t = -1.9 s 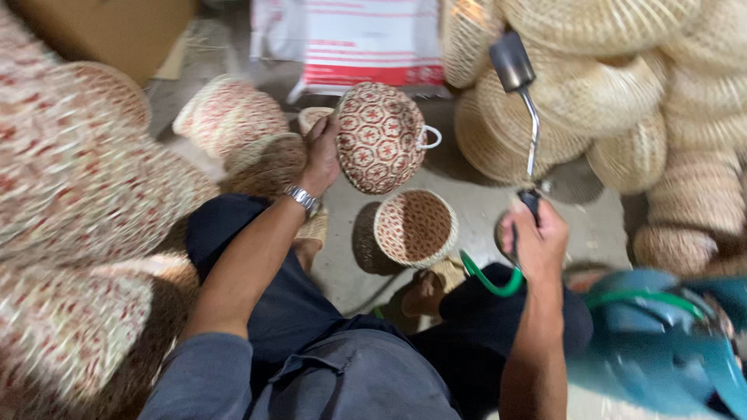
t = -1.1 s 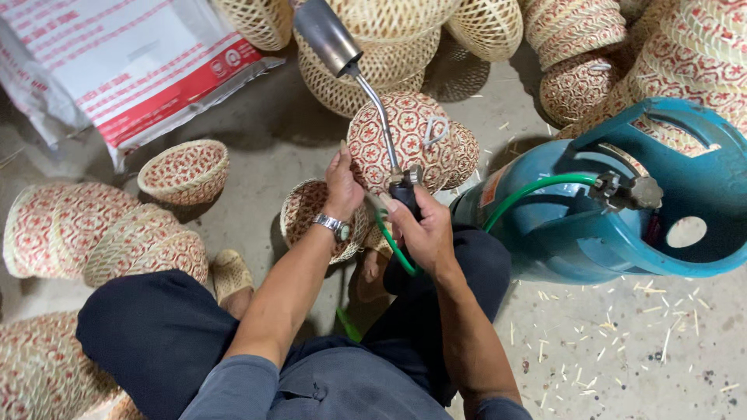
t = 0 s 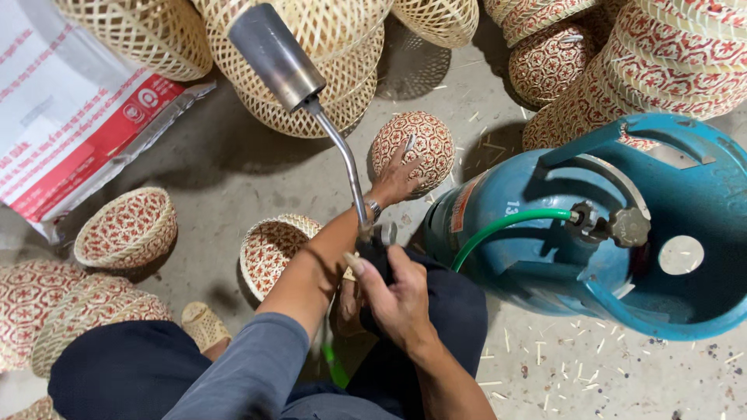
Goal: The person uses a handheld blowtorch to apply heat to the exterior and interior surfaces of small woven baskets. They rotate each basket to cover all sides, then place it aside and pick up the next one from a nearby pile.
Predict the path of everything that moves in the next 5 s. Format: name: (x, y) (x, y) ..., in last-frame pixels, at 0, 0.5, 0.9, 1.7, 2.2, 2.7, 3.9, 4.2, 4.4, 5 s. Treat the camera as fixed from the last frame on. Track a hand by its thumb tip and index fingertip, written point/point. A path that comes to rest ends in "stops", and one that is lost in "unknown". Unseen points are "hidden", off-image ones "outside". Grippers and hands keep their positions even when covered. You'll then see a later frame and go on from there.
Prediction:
gas blowtorch with green hose: (347, 157) (343, 172) (343, 170) (347, 152) (294, 196) (201, 236) (239, 252) (232, 268) (230, 256) (224, 273)
small red-patterned woven basket: (413, 149) (426, 138) (429, 135) (422, 170) stops
small red-patterned woven basket: (278, 253) (278, 253) (278, 253) (278, 253) (254, 256) (217, 315) (55, 314) (44, 315) (33, 317) (30, 292)
left hand: (422, 182)/(420, 159) (440, 167)/(428, 137) (443, 174)/(430, 141) (323, 295)/(307, 272) (265, 255)/(258, 252) (217, 291)/(224, 296) outside/(5, 311) outside outside outside
right hand: (357, 259)/(371, 272) (363, 262)/(367, 240) (364, 262)/(370, 240) (347, 263)/(353, 271) (325, 284)/(332, 288) (232, 317)/(256, 275) (309, 300)/(327, 303) (305, 311)/(320, 310) (306, 304)/(325, 306) (295, 319)/(315, 324)

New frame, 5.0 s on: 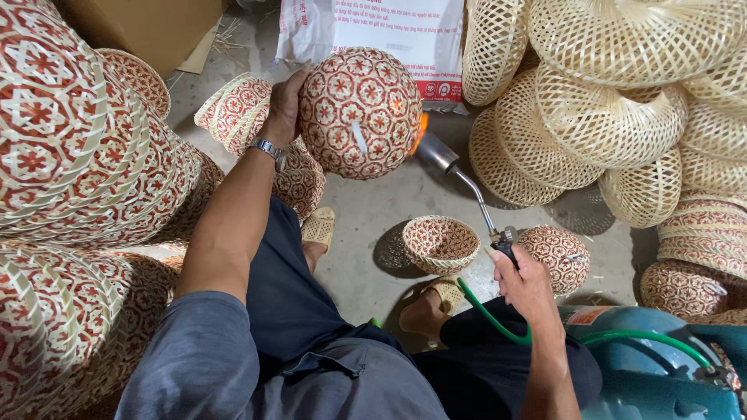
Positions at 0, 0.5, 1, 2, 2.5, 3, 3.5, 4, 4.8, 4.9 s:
gas blowtorch with green hose: (479, 196) (459, 200) (471, 198) (460, 178) (445, 189) (474, 167) (452, 198) (466, 168) (453, 130) (448, 132)
small red-patterned woven basket: (360, 113) (358, 105) (360, 102) (368, 116) (352, 108) (358, 103) (361, 88) (367, 123) (392, 120) (392, 122)
left hand: (306, 66)/(319, 77) (301, 72)/(318, 80) (296, 66)/(317, 77) (347, 103)/(354, 109) (316, 92)/(325, 87) (315, 85)/(329, 87) (303, 80)/(322, 72) (359, 125)/(359, 121) (385, 185)/(384, 183) (387, 186)/(390, 181)
right hand: (494, 253)/(495, 267) (481, 259)/(481, 273) (486, 254)/(486, 272) (480, 229)/(481, 238) (461, 243)/(468, 255) (491, 227)/(492, 239) (474, 245)/(474, 261) (490, 223)/(490, 236) (462, 185)/(468, 199) (457, 185)/(462, 199)

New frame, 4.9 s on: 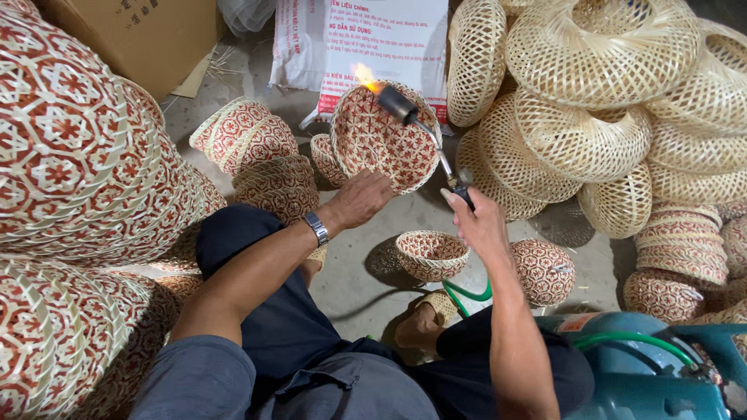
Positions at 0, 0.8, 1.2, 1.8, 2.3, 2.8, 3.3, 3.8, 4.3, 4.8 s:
gas blowtorch with green hose: (438, 146) (477, 141) (438, 177) (421, 184) (440, 167) (438, 191) (446, 178) (439, 195) (439, 177) (455, 167)
small red-patterned woven basket: (385, 138) (410, 209) (406, 159) (389, 131) (381, 111) (363, 101) (387, 123) (388, 133) (407, 156) (404, 163)
left hand: (381, 198)/(384, 193) (384, 176)/(375, 159) (366, 161)/(359, 161) (359, 157)/(345, 144) (356, 154)/(347, 157) (345, 147)/(333, 137) (357, 152)/(348, 153) (358, 146)/(353, 145) (368, 150)/(360, 168) (365, 155)/(355, 167)
right hand: (448, 195)/(453, 208) (461, 204)/(474, 209) (456, 230)/(456, 222) (438, 228)/(442, 218) (448, 227)/(451, 216) (449, 245)/(453, 242) (452, 230)/(457, 229) (456, 246)/(459, 245) (459, 228)/(465, 221) (468, 229)/(472, 224)

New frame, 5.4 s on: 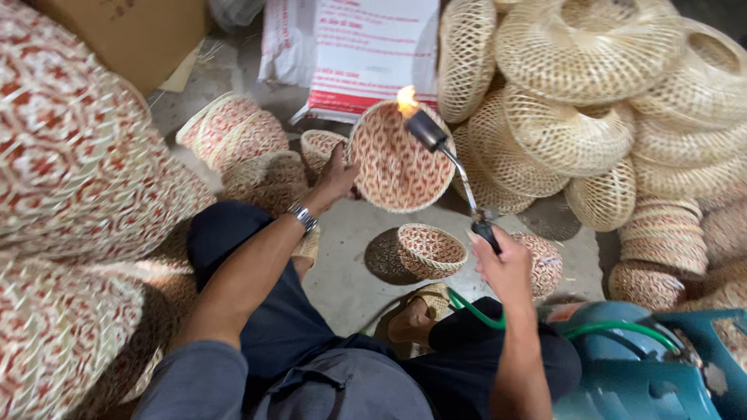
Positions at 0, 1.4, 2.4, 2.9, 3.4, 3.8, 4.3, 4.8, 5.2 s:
gas blowtorch with green hose: (462, 175) (488, 194) (513, 196) (527, 193) (530, 192) (551, 198) (553, 202) (553, 192) (549, 174)
small red-patterned woven basket: (402, 155) (380, 115) (493, 222) (537, 255) (537, 255) (521, 259) (530, 251) (535, 261) (535, 261)
small red-patterned woven basket: (431, 250) (431, 250) (431, 250) (431, 250) (431, 250) (431, 250) (431, 250) (431, 250) (407, 238)
left hand: (360, 164)/(348, 141) (312, 101)/(333, 95) (441, 200)/(454, 202) (469, 262)/(466, 245) (507, 292)/(520, 282) (519, 300)/(525, 288) (538, 273)/(541, 254) (434, 265)/(443, 229) (393, 266)/(395, 259)
right hand: (477, 240)/(476, 234) (500, 246)/(496, 266) (505, 257)/(498, 264) (517, 254)/(511, 252) (522, 257)/(520, 262) (549, 261)/(549, 255) (554, 263)/(552, 262) (542, 257)/(540, 255) (525, 241)/(524, 239)

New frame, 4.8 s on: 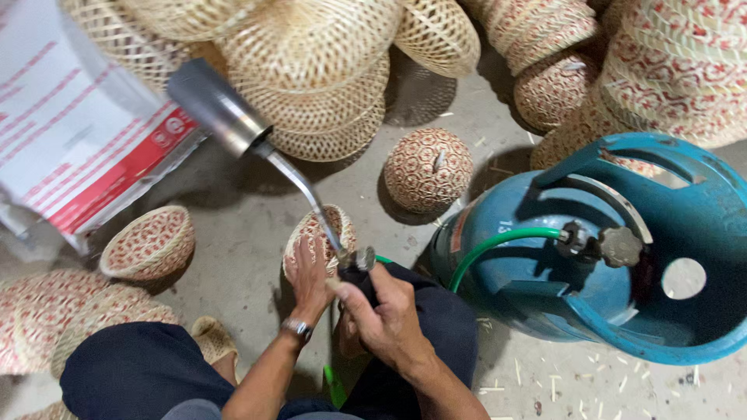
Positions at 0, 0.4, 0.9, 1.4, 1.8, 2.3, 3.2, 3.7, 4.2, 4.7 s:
gas blowtorch with green hose: (303, 189) (269, 182) (247, 222) (196, 282) (183, 284) (174, 294) (171, 317) (175, 297) (138, 280) (124, 321)
small red-patterned woven basket: (319, 241) (308, 253) (151, 223) (67, 279) (17, 281) (52, 249) (48, 247) (32, 270) (46, 287) (77, 252)
left hand: (339, 272)/(316, 234) (313, 293)/(313, 282) (76, 236)/(93, 232) outside outside outside outside outside outside/(11, 320) outside/(14, 269)
right hand: (342, 286)/(346, 277) (306, 289)/(311, 278) (300, 292)/(318, 301) (268, 332)/(292, 343) (256, 343)/(282, 355) (239, 354)/(266, 361) (234, 364)/(258, 370) (240, 345)/(272, 354) (211, 329)/(247, 335) (197, 365)/(231, 365)

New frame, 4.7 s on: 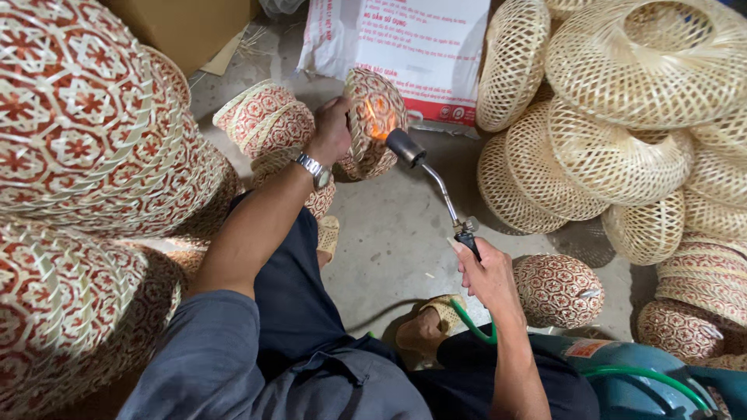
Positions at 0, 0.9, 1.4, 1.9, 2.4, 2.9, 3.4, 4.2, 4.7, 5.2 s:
gas blowtorch with green hose: (442, 187) (472, 189) (496, 170) (487, 142) (515, 137) (507, 160) (441, 188) (446, 193) (453, 186) (477, 205)
small red-patterned woven basket: (375, 119) (371, 101) (395, 111) (408, 130) (425, 188) (420, 221) (431, 133) (413, 106) (412, 103) (405, 101)
left hand: (346, 97)/(358, 98) (383, 138)/(385, 129) (385, 173)/(382, 174) (400, 195)/(401, 192) (440, 215)/(454, 168) (388, 178)/(393, 169) (379, 147)/(373, 137) (371, 137)/(363, 126) (369, 138)/(354, 110) (365, 130)/(353, 113)
right hand: (456, 245)/(460, 264) (485, 243)/(487, 266) (496, 224)/(495, 241) (466, 194)/(471, 213) (478, 204)/(489, 212) (489, 219)/(492, 222) (455, 242)/(463, 234) (453, 253)/(463, 244) (452, 239)/(463, 232) (478, 265)/(483, 260)

